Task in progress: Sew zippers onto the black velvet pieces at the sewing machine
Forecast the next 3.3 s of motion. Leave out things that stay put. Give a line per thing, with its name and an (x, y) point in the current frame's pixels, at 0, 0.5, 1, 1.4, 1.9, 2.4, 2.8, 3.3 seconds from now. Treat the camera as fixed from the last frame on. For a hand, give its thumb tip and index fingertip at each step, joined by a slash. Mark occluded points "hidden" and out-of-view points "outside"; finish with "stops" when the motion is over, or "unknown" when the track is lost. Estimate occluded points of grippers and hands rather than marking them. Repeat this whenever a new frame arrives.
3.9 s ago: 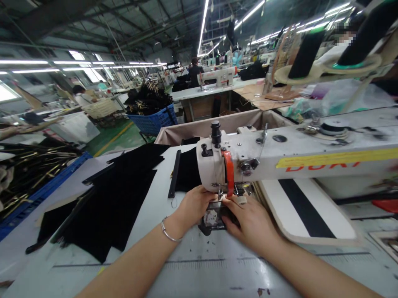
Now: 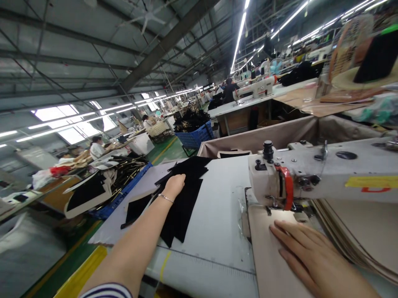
black velvet piece with zipper: (185, 172) (233, 271) (229, 284) (228, 274) (230, 277) (262, 285) stops
beige panel with black stripe: (283, 252) (293, 278) (295, 282) (293, 282) (300, 292) outside outside outside
left hand: (183, 179)/(185, 178) (234, 220)/(235, 212) (222, 224)/(215, 231) (242, 206)/(239, 199) (243, 220)/(237, 221) (265, 219)/(265, 219) (262, 213)/(263, 213) (270, 233)/(275, 227)
right hand: (284, 257)/(272, 230) (283, 247)/(272, 225) (285, 245)/(273, 224) (285, 247)/(272, 225) (286, 245)/(273, 224) (284, 245)/(275, 221) (282, 247)/(274, 220) (283, 248)/(275, 225)

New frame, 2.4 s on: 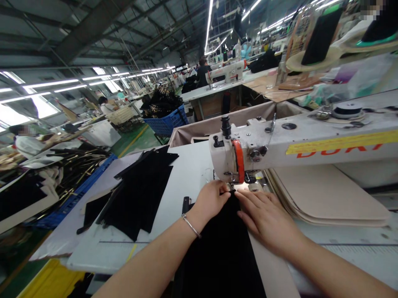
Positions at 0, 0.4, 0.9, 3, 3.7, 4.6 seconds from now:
black velvet piece with zipper: (221, 252) (219, 249) (219, 249) (208, 197) (202, 175) (201, 163)
beige panel with black stripe: (266, 257) (265, 255) (265, 254) (251, 211) (246, 194) (242, 188)
left hand: (229, 195)/(229, 195) (226, 190)/(227, 190) (231, 206)/(236, 200) (239, 256)/(247, 251) (232, 214)/(239, 211) (227, 192)/(232, 193)

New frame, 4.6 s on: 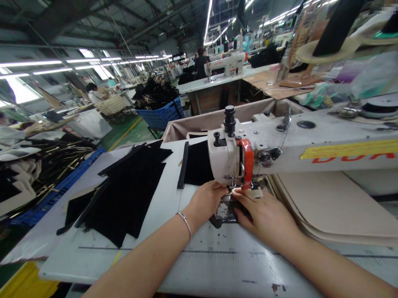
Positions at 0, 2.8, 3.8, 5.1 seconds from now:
black velvet piece with zipper: (136, 163) (136, 163) (152, 181) (213, 259)
beige panel with black stripe: (336, 205) (252, 240) (243, 249) (265, 268)
left hand: (223, 194)/(229, 195) (234, 226)/(242, 210) (161, 202)/(165, 203) (226, 196)/(228, 193)
right hand: (241, 209)/(234, 195) (248, 288)/(232, 258) (241, 223)/(233, 203) (239, 223)/(233, 199)

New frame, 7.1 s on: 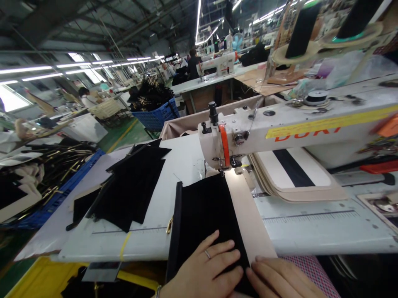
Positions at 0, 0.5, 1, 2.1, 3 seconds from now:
black velvet piece with zipper: (205, 219) (203, 205) (200, 192) (194, 162) (192, 154)
beige panel with black stripe: (249, 219) (245, 212) (239, 196) (234, 178) (231, 175)
left hand: (239, 292)/(243, 273) (226, 218)/(234, 202) (228, 241)/(236, 230) (219, 191)/(225, 189) (216, 179)/(222, 178)

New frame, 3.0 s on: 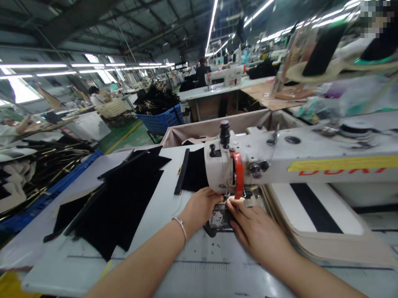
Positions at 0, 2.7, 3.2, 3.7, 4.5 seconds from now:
beige panel with black stripe: (314, 209) (244, 268) (241, 258) stops
left hand: (218, 201)/(225, 201) (229, 230)/(232, 220) (229, 221)/(232, 207) (228, 216)/(233, 205) (220, 217)/(224, 198)

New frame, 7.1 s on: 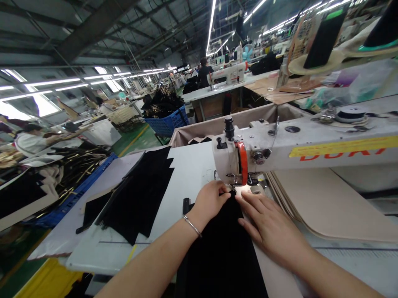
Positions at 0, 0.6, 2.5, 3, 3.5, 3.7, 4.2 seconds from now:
black velvet piece with zipper: (221, 252) (219, 248) (217, 237) (214, 221) (210, 202) (209, 193) (205, 178)
beige panel with black stripe: (267, 261) (265, 258) (266, 244) (259, 229) (253, 214) (252, 208) (248, 196)
left hand: (229, 194)/(227, 193) (229, 193)/(229, 190) (246, 286)/(255, 250) (241, 245)/(249, 225) (238, 261)/(248, 257) (237, 247)/(247, 244) (232, 216)/(240, 213)

